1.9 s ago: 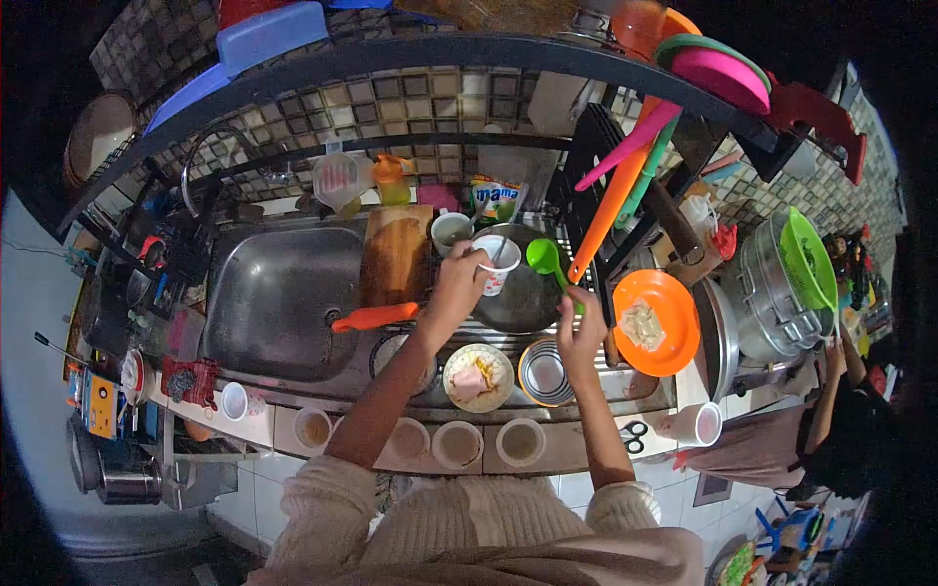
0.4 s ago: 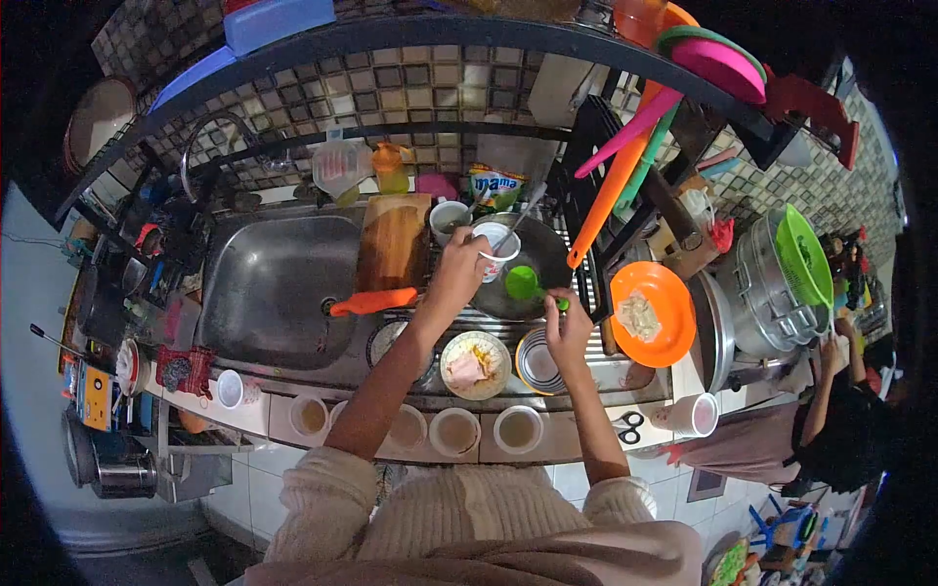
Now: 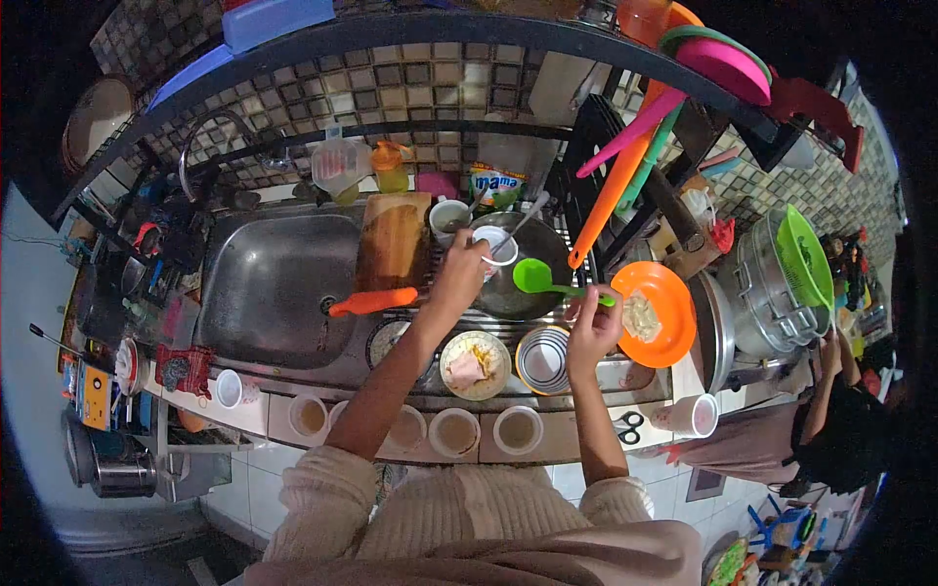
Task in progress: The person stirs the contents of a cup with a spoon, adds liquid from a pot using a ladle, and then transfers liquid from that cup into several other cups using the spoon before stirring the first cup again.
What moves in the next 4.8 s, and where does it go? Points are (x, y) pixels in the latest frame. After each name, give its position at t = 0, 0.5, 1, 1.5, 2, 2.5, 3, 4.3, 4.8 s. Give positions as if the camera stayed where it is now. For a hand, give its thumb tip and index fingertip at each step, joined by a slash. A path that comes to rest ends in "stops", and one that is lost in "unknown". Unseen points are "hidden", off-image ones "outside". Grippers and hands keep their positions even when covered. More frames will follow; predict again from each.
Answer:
white plastic cup: (492, 249) (497, 248) (490, 244) (500, 252) (484, 240) (452, 323) (306, 415) (247, 445) (270, 414)
metal spoon: (517, 227) (515, 224) (512, 220) (508, 217) (503, 213) (469, 287) (317, 395) (215, 462) (243, 419)
green plastic ladle: (557, 287) (552, 253) (541, 295) (535, 248) (543, 274) (518, 256) stops
left hand: (485, 263)/(487, 253) (487, 259)/(490, 250) (481, 258)/(482, 247) (491, 265)/(491, 253) (474, 252)/(469, 240) (438, 349)/(432, 338) (350, 434)/(278, 378) (268, 461)/(236, 423) (290, 426)/(261, 393)
right hand: (587, 291)/(590, 288) (552, 301)/(557, 295) (562, 298)/(564, 296) (545, 291)/(547, 285) (559, 297)/(568, 280) (457, 375)/(478, 336) (355, 432)/(344, 395) (217, 469)/(218, 460) (246, 424)/(249, 417)

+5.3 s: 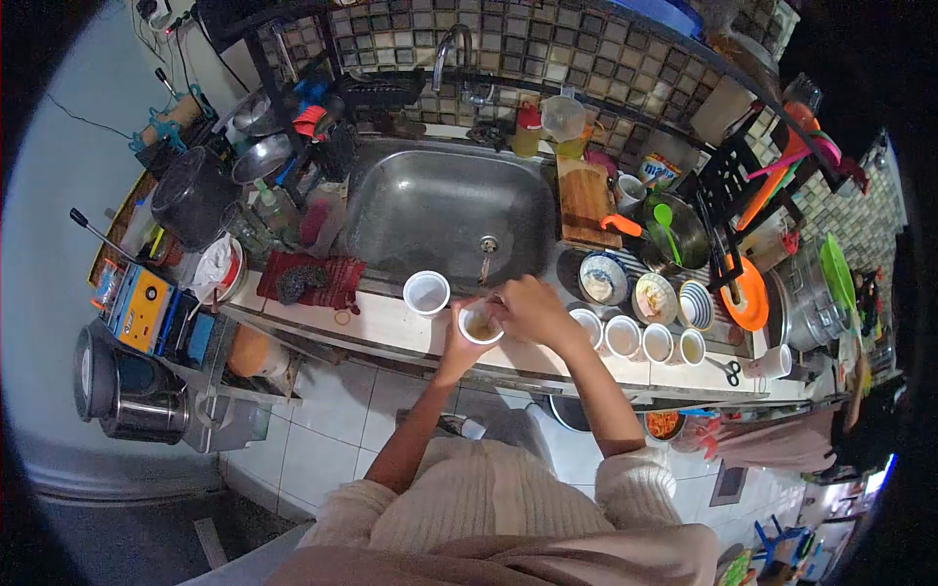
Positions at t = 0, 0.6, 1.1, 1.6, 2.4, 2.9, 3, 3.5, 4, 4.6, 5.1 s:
metal spoon: (482, 315) (480, 319) (480, 318) (485, 319) (487, 317) (511, 321) (498, 332) (491, 321) stops
left hand: (502, 332)/(474, 299) (502, 335)/(470, 299) (501, 335)/(471, 299) (500, 335)/(472, 298) (503, 338)/(475, 297) stops
right hand: (497, 308)/(497, 301) (484, 307)/(492, 304) (488, 317)/(494, 306) (490, 316)/(487, 313) (493, 311)/(497, 305) (530, 316)/(529, 311) (509, 330)/(507, 324) (500, 312)/(495, 306) stops

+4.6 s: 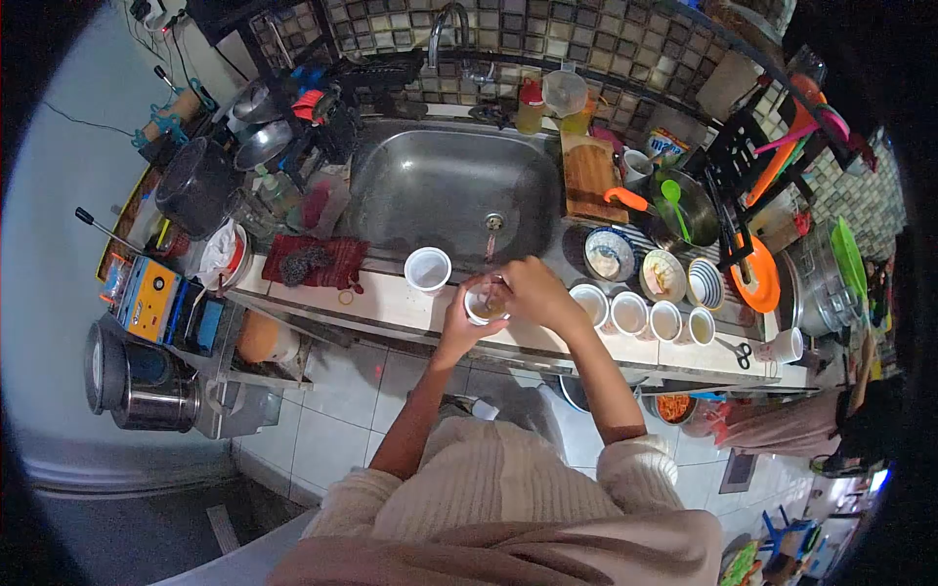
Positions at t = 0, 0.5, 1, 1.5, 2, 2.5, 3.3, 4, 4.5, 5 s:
metal spoon: (491, 297) (493, 297) (492, 298) (491, 293) (496, 289) (492, 297) (512, 295) (496, 284) (494, 279) hidden
right hand: (497, 289)/(494, 282) (500, 288)/(497, 280) (498, 301)/(490, 291) (499, 287)/(499, 278) (502, 294)/(497, 288) (499, 290)/(494, 286) (541, 320)/(539, 308) (495, 282)/(497, 275) (500, 259)/(499, 258) (599, 245)/(603, 235)

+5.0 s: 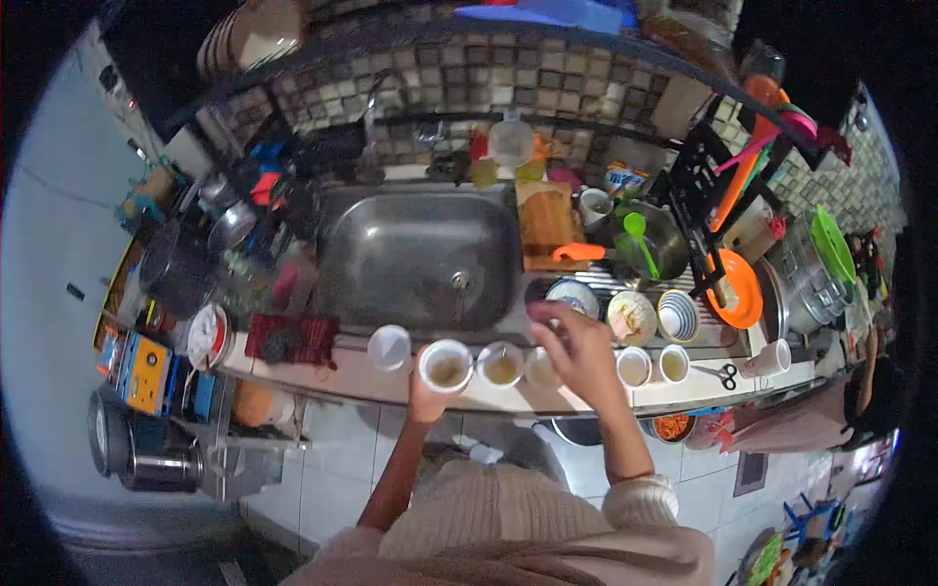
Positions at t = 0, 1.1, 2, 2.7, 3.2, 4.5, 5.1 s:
white plastic cup: (446, 366) (571, 306) (619, 282) (640, 271) (623, 278) (627, 288) (628, 277)
metal spoon: hidden (596, 305) (635, 257) (643, 267) (633, 249) (640, 261) (636, 248)
green plastic ladle: (640, 240) (662, 238) (662, 246) (671, 251) (684, 252) (670, 270) (669, 262)
left hand: (470, 379)/(447, 347) (599, 319)/(565, 284) (645, 296)/(613, 267) (657, 284)/(632, 257) (642, 290)/(613, 263) (647, 303)/(618, 275) (649, 291)/(620, 262)
right hand: (533, 325)/(540, 312) (678, 236)/(685, 236) (700, 236)/(693, 239) (732, 261)/(726, 255) (732, 265)/(728, 260) (734, 265)/(728, 266) (721, 287)/(726, 279)

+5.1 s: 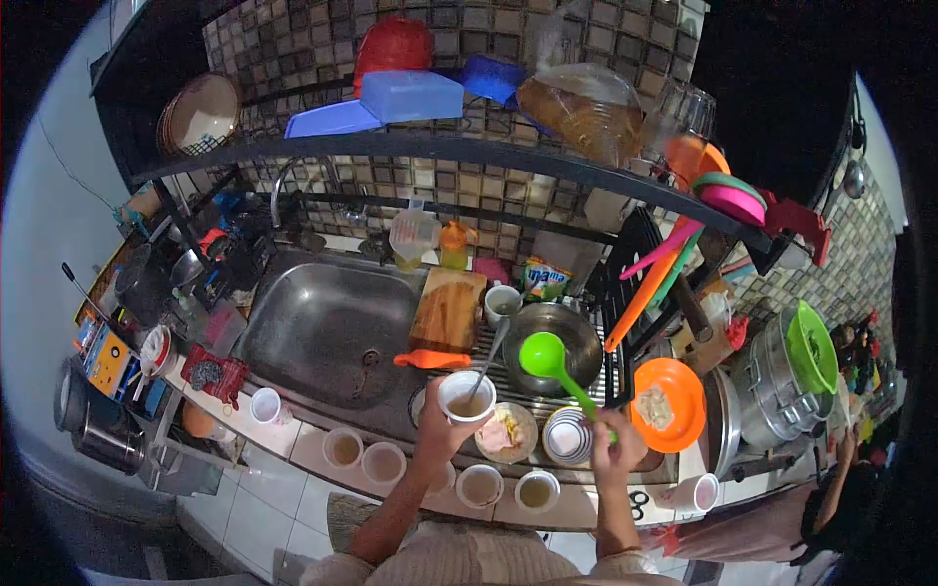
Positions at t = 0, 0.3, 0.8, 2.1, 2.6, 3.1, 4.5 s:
white plastic cup: (466, 397) (420, 415) (302, 466) (301, 439) (303, 433) stops
metal spoon: (485, 366) (438, 378) (305, 424) (282, 437) (289, 431) (295, 439) (285, 432)
green plastic ladle: (563, 378) (575, 360) (554, 347) stops
left hand: (491, 415)/(460, 379) (451, 436)/(407, 396) (343, 489)/(290, 440) (313, 456)/(300, 416) (314, 453)/(300, 412) (321, 453)/(305, 415) (319, 452)/(307, 416)
right hand: (583, 427)/(592, 418) (581, 390)/(612, 358) (433, 459)/(432, 427) (281, 436)/(283, 434) (296, 427)/(298, 421) (300, 443)/(300, 436) (288, 437)/(295, 431)

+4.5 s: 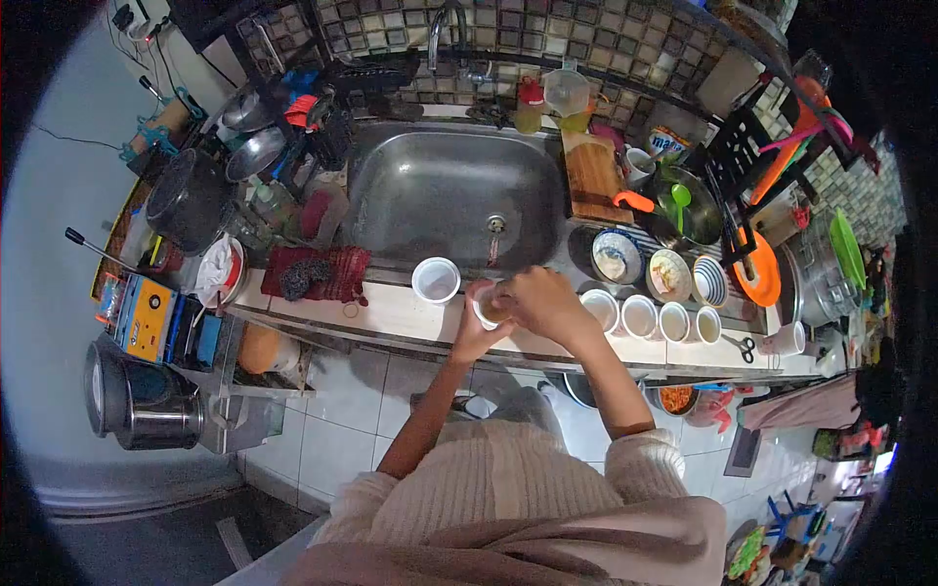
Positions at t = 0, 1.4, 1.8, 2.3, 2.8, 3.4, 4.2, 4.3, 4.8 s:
white plastic cup: (492, 305) (495, 305) (496, 304) (488, 322) (565, 365) (655, 346) (613, 351) (614, 348) (622, 342)
metal spoon: (498, 299) (504, 297) (506, 295) (509, 344) (623, 356) (689, 341) (687, 310) (686, 312) (667, 313)
left hand: (513, 322)/(487, 283) (515, 323)/(489, 280) (512, 321)/(487, 281) (516, 346)/(476, 296) (589, 399)/(563, 331) (672, 367)/(653, 317) (637, 358)/(603, 327) (637, 357)/(604, 324) (645, 350)/(609, 316)
right hand: (508, 302)/(510, 295) (512, 290)/(510, 285) (515, 302)/(516, 295) (523, 371)/(519, 356) (666, 361)/(677, 341) (733, 319)/(728, 312) (712, 314)/(713, 301) (704, 318)/(700, 310) (674, 307)/(672, 303)

